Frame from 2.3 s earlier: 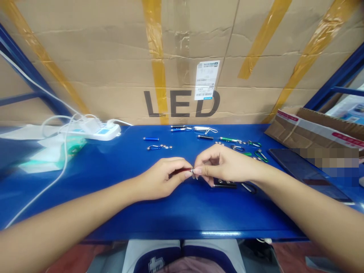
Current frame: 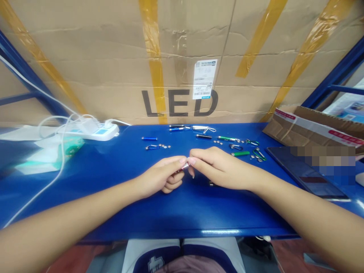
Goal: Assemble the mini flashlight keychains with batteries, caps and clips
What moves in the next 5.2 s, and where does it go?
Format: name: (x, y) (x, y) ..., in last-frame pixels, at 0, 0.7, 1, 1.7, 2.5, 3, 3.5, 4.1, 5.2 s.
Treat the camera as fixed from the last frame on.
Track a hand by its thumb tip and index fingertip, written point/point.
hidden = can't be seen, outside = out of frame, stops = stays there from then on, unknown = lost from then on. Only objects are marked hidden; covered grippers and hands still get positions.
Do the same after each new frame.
red flashlight body: (179, 171) (175, 173) (180, 170) (179, 168) (178, 165) (180, 162) (182, 163) (185, 164) (176, 129)
silver cap with red clip: (187, 165) (186, 165) (186, 166) (191, 172) (188, 165) (186, 161) (191, 165) hidden (184, 130)
left hand: (187, 157)/(189, 173) (186, 160)/(180, 176) (186, 159)/(181, 177) (186, 175)/(182, 178) (190, 165)/(187, 178) (184, 164)/(190, 161) (190, 164)/(192, 175) (186, 169)/(189, 167) (179, 131)/(177, 131)
right hand: (189, 163)/(196, 174) (190, 167)/(200, 172) (188, 169)/(196, 176) (185, 165)/(200, 177) (191, 166)/(195, 173) (185, 153)/(197, 166) (194, 167)/(199, 173) (186, 159)/(198, 174) (213, 147)/(209, 148)

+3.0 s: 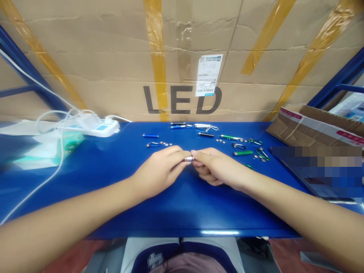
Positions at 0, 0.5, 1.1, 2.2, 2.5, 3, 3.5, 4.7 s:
red flashlight body: (183, 160) (186, 161) (189, 162) (179, 126) (179, 130) (174, 131) stops
silver cap with red clip: (189, 159) (194, 163) hidden (186, 127) (186, 132) (188, 132) hidden hidden
black flashlight body: (206, 135) (206, 135) (206, 135) (206, 135) (209, 135) (200, 144) (206, 133) (206, 133)
left hand: (187, 162)/(193, 159) (194, 162)/(195, 174) (188, 167)/(192, 165) (181, 129)/(179, 128) (179, 130)/(178, 129) (203, 149)/(206, 142) (211, 136)/(205, 132) (210, 139)/(204, 134)
right hand: (188, 151)/(200, 165) (198, 166)/(202, 172) (189, 157)/(201, 173) (216, 146)/(212, 147) (216, 139)/(214, 133) (206, 143)/(205, 142) (223, 140)/(221, 137) (216, 143)/(214, 145)

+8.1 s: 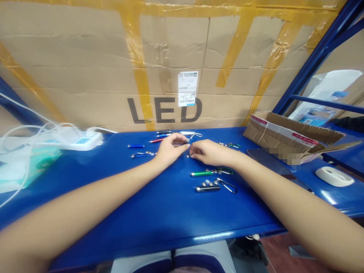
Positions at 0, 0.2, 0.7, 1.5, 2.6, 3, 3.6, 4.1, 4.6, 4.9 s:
silver button battery: (191, 155) (191, 152) (191, 142) (188, 140) hidden hidden hidden hidden hidden hidden
silver button battery: (188, 157) (188, 157) (188, 157) (188, 157) (188, 155) (193, 146) (193, 138) hidden hidden hidden
right hand: (193, 156)/(192, 158) (192, 154)/(193, 158) (189, 140)/(191, 142) (187, 141)/(187, 138) (190, 156)/(189, 157) (194, 148)/(193, 147) (193, 135)/(192, 131) (188, 141)/(187, 137) (201, 127)/(198, 126) (226, 142)/(220, 140)

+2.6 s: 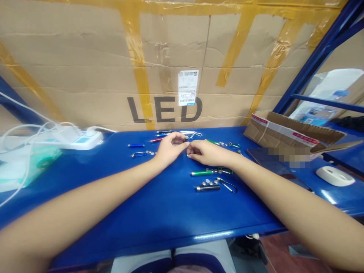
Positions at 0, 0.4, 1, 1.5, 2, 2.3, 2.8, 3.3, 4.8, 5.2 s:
silver cap with black clip: hidden hidden hidden hidden (222, 150) (222, 150) (220, 149) (201, 141) (194, 139) (193, 141)
silver button battery: (188, 155) (193, 145) (193, 137) hidden hidden hidden hidden hidden hidden hidden
left hand: (189, 144)/(185, 140) (190, 143)/(185, 139) (191, 145)/(187, 141) (193, 146)/(189, 141) (192, 145)/(187, 142) (192, 145)/(187, 141) (191, 145)/(188, 141) (192, 145)/(189, 141) (192, 141)/(190, 143) (193, 144)/(191, 144)
right hand: (190, 155)/(189, 156) (194, 147)/(193, 146) (193, 135)/(193, 130) (188, 140)/(187, 136) (201, 126)/(199, 125) (226, 141)/(220, 140) (222, 153)/(221, 151) (201, 143)/(198, 137) (191, 144)/(194, 145) (189, 140)/(197, 147)

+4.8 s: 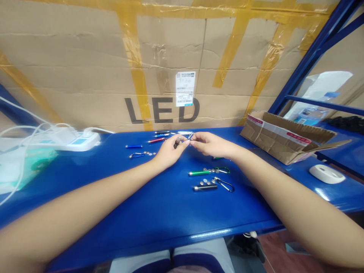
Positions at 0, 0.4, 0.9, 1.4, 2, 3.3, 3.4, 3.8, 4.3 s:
black flashlight body: (178, 144) (178, 145) (183, 147) (182, 148) (182, 152) hidden hidden hidden hidden
left hand: (189, 141)/(187, 144) (191, 145)/(189, 145) (193, 146)/(194, 150) (193, 145)/(191, 153) (191, 144)/(192, 153) (194, 146)/(191, 154) (194, 145)/(192, 154) (193, 145)/(192, 154) (195, 146)/(196, 154)
right hand: (188, 144)/(191, 145) (186, 140)/(195, 148) (191, 141)/(192, 147) (191, 142)/(193, 148) (191, 143)/(193, 150) (192, 144)/(194, 153) (192, 145)/(193, 153) (190, 143)/(193, 153) (191, 140)/(199, 153)

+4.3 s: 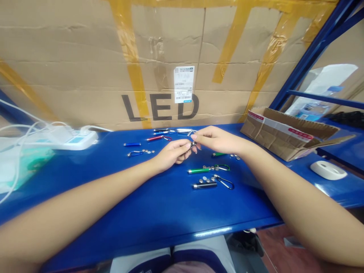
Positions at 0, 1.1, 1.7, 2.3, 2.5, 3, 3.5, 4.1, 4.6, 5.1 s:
black flashlight body: hidden (183, 151) (185, 146) (180, 146) (181, 145) (187, 144) (178, 144) (169, 132) (162, 135) (153, 136)
silver cap with black clip: (193, 143) (191, 145) (191, 143) (188, 141) (187, 141) (190, 141) (189, 139) (176, 136) (168, 134) (166, 135)
green flashlight body: hidden hidden hidden hidden hidden hidden hidden (206, 139) (208, 139) (192, 146)
left hand: (194, 144)/(195, 152) (194, 144)/(192, 153) (191, 146)/(195, 143) (187, 138)/(187, 146) (186, 139)/(190, 144) (194, 140)/(189, 151) (189, 141)/(187, 151) (177, 131)/(175, 137) (163, 138)/(163, 138) (189, 149)/(191, 141)
right hand: (190, 137)/(198, 150) (190, 144)/(197, 152) (191, 142)/(204, 145) (187, 142)/(190, 143) (190, 139)/(192, 145) (190, 138)/(192, 148) (187, 134)/(193, 147) (200, 132)/(202, 137) (210, 143)/(212, 140) (192, 147)/(191, 147)

